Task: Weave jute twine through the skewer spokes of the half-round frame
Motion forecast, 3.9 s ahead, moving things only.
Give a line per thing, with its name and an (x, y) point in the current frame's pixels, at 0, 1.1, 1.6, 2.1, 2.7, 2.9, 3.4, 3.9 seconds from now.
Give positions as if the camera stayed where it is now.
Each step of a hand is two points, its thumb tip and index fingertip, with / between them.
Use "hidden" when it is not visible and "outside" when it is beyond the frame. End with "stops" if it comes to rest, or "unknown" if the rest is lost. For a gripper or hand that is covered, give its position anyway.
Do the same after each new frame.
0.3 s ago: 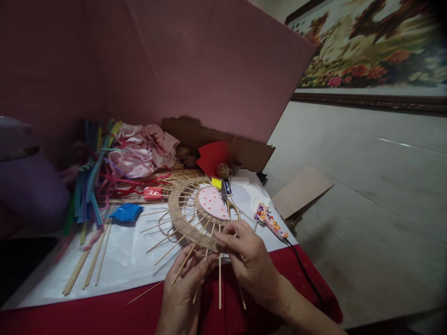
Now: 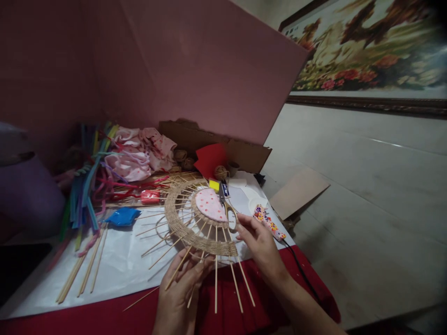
half-round woven frame with skewer spokes and pink center: (200, 221) (216, 197) (243, 179) (248, 179) (253, 176) (255, 176) (255, 178) (259, 179)
loose jute twine strand: (161, 229) (161, 229) (176, 230) (184, 226) (184, 230) (183, 228) (187, 226) (195, 230)
left hand: (209, 262)/(197, 245) (191, 288)/(189, 250) (134, 215)/(133, 215) (179, 208)/(178, 212) (181, 213)/(180, 212) (172, 215)/(175, 212) (175, 207)/(182, 213) (198, 207)/(196, 213)
right hand: (237, 224)/(234, 216) (233, 195)/(230, 189) (252, 193)/(250, 189) (254, 193)/(254, 188) (255, 194)/(257, 189) (256, 193)/(257, 189) (249, 195)/(252, 191) (250, 195)/(254, 190)

